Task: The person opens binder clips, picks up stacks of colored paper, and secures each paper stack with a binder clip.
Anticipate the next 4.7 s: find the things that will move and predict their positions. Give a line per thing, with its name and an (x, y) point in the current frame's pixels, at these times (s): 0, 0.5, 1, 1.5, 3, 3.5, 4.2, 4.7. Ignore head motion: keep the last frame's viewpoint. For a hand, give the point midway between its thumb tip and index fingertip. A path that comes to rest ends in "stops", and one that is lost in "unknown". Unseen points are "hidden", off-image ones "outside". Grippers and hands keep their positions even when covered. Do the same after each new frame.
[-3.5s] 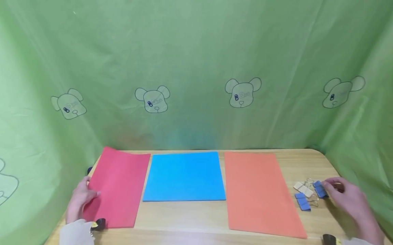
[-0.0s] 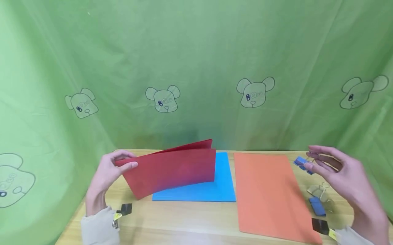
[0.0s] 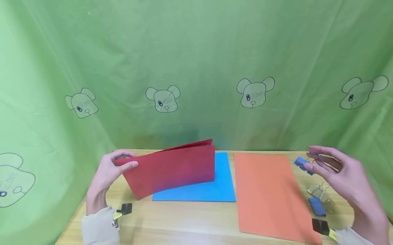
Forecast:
red paper stack: (170, 169) (169, 168) (170, 165) (170, 163) (175, 167) (178, 158) (179, 157) (182, 157)
blue binder clip: (303, 165) (301, 165) (298, 167) (294, 173) (295, 182) (297, 174) (292, 162) (289, 157)
left hand: (147, 159) (151, 168) (156, 167) (157, 164) (167, 166) (165, 165) (168, 163) (170, 163)
right hand: (315, 155) (310, 155) (305, 160) (302, 166) (304, 173) (309, 170) (306, 160) (307, 157)

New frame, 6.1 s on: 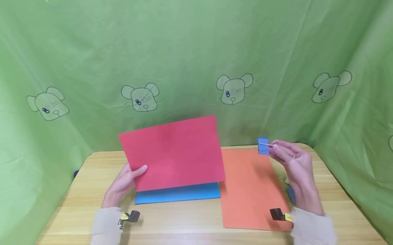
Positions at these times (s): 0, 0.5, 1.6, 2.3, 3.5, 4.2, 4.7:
red paper stack: (174, 154) (179, 153) (184, 155) (184, 155) (187, 156) stops
blue binder clip: (263, 146) (255, 146) (240, 149) (235, 149) (232, 151) stops
left hand: (158, 162) (164, 162) (168, 164) (169, 163) (171, 164) stops
right hand: (282, 144) (274, 145) (258, 145) (254, 146) (250, 146) stops

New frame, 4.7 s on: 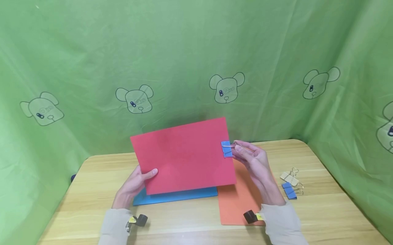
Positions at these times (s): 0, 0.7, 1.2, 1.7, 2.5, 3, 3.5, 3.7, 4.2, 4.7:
red paper stack: (184, 157) (190, 168) (200, 177) (207, 187) (207, 190) (202, 188) (185, 178) (173, 174) (153, 172) (130, 174)
blue binder clip: (227, 149) (228, 150) (233, 152) (232, 155) (232, 158) (228, 156) (206, 139) (193, 135) (171, 134) (145, 134)
left hand: (169, 166) (168, 167) (173, 181) (187, 183) (191, 181) (188, 179) (168, 170) (157, 168) (137, 170) (115, 176)
right hand: (244, 144) (245, 143) (249, 144) (246, 145) (245, 148) (250, 149) (259, 150) (266, 151) (282, 157) (291, 159)

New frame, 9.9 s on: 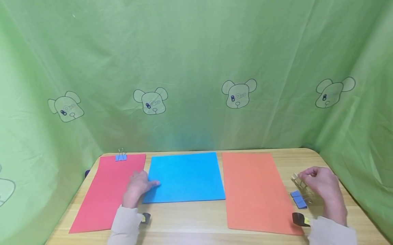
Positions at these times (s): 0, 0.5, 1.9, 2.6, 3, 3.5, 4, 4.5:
blue paper stack: (184, 178) (185, 177) (184, 178) (185, 179) (186, 177) (187, 177) (187, 177) (176, 162)
left hand: (163, 181) (169, 184) (163, 177) (164, 176) (164, 171) (167, 167) (167, 170) (156, 158)

